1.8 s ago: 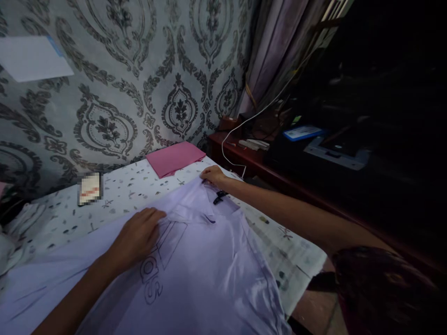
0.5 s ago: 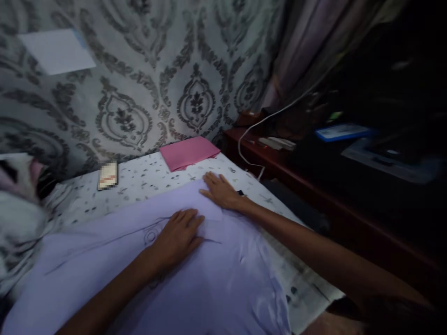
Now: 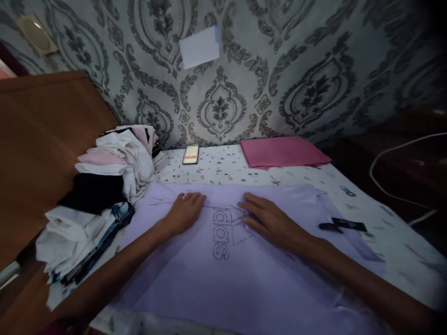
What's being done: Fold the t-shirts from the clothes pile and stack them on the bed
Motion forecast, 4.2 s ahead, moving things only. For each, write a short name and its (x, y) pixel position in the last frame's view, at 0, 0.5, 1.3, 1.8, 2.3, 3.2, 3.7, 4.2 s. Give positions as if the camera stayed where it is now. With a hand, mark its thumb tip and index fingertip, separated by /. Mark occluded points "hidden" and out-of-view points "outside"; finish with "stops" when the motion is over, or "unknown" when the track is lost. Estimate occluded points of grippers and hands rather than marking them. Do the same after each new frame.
lavender t-shirt: (223, 249) (223, 246) (225, 249) (224, 249) (223, 247) (217, 242) (220, 242) (222, 243)
left hand: (198, 209)/(206, 199) (153, 200)/(157, 195) (151, 199)/(155, 198) (146, 200)/(148, 200) (150, 201)/(155, 199) (168, 210)/(173, 204) (161, 200)/(165, 195) (141, 198)/(149, 191)
right hand: (245, 217)/(239, 204) (203, 215)/(196, 211) (194, 211)/(187, 209) (194, 212)/(187, 209) (187, 210)/(181, 208) (158, 188)/(156, 190) (157, 201)/(156, 204) (159, 205)/(155, 204)

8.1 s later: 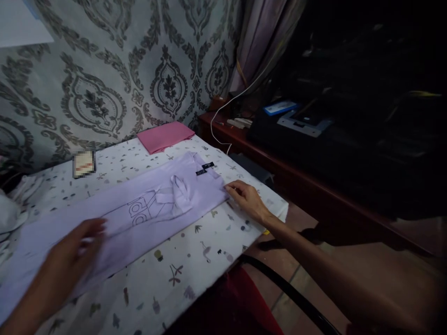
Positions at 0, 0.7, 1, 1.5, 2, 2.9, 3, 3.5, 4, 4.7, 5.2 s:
lavender t-shirt: (129, 219) (142, 213) (143, 210) (149, 206) (144, 205) (143, 208) (145, 207) (151, 205) (150, 202) (145, 205) (135, 210)
left hand: (101, 236)/(103, 225) (177, 185)/(175, 186) (165, 173)/(166, 170) (171, 167)/(169, 164) (167, 165)/(164, 164) (159, 172)/(160, 174) (159, 172)/(159, 174) (178, 176)/(176, 167) (180, 177)/(178, 167) (129, 232)/(130, 216) outside
right hand: (226, 187)/(224, 191) (222, 188)/(224, 193) (221, 186)/(218, 182) (225, 184)/(219, 178) (224, 184)/(219, 179) (224, 184)/(219, 181) (224, 183)/(220, 181) (227, 183)/(221, 179) (227, 185)/(221, 177) (163, 182)/(158, 176) (161, 183)/(158, 176)

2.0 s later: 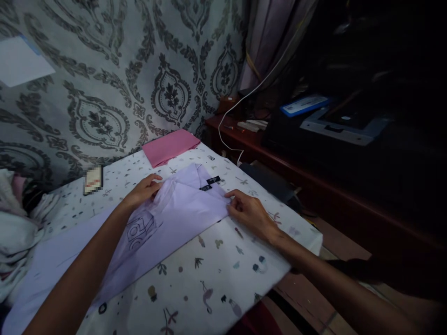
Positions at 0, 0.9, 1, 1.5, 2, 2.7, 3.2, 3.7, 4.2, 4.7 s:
lavender t-shirt: (136, 233) (137, 234) (139, 234) (145, 231) (144, 229) (140, 229) (129, 236) (128, 238) (122, 242) (125, 237)
left hand: (164, 184)/(163, 182) (158, 189)/(160, 192) (158, 189)/(159, 191) (178, 195)/(177, 182) (179, 197)/(179, 184) (120, 263)/(125, 243) outside outside outside/(3, 305) outside/(10, 311)
right hand: (229, 207)/(223, 200) (228, 206)/(224, 202) (228, 205)/(224, 202) (232, 206)/(225, 200) (233, 207)/(225, 197) (161, 202)/(157, 195) (160, 202)/(159, 193) (158, 203)/(157, 195) (136, 237)/(131, 234) (137, 233)/(134, 232)

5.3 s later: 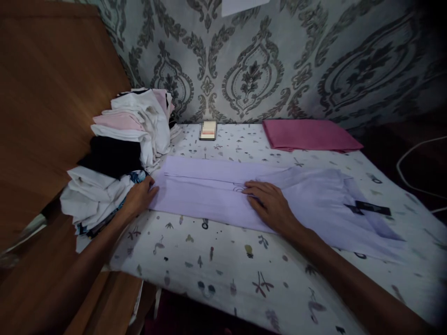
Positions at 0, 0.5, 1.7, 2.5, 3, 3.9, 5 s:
lavender t-shirt: (241, 195) (243, 193) (234, 196) (249, 192) (252, 192) (270, 198) (243, 196)
left hand: (157, 187)/(154, 185) (168, 173)/(172, 174) (226, 179)/(222, 172) (275, 177)/(267, 178) (343, 198)/(347, 202) (356, 193)/(353, 197) (289, 217)/(284, 192)
right hand: (249, 196)/(242, 194) (250, 197)/(241, 194) (371, 210)/(356, 200) (381, 219)/(369, 220) (381, 220)/(364, 208) (430, 247)/(413, 223) (293, 187)/(293, 173)

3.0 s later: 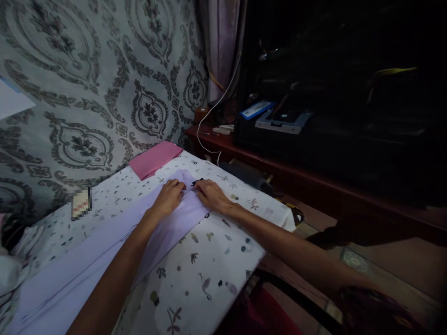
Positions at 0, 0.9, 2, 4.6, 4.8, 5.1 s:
lavender t-shirt: (129, 240) (134, 237) (137, 242) (154, 223) (158, 219) (159, 219)
left hand: (181, 192)/(186, 191) (181, 186)/(183, 188) (168, 230)/(158, 213) (119, 227)/(114, 218) (128, 223)/(122, 215) (130, 224)/(125, 215)
right hand: (198, 191)/(192, 188) (210, 192)/(203, 185) (162, 203)/(159, 193) unknown

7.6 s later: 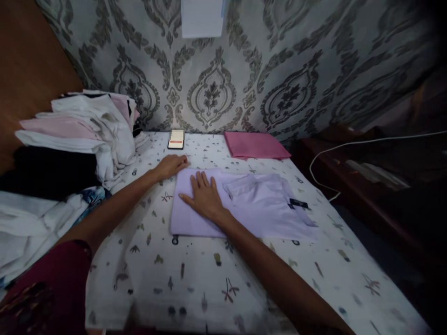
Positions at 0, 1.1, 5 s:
lavender t-shirt: (237, 205) (244, 206) (277, 205)
left hand: (187, 164)/(186, 165) (170, 230)/(172, 221) (308, 203)/(291, 185)
right hand: (178, 193)/(191, 176) (176, 191)/(183, 177) (322, 168)/(309, 163)

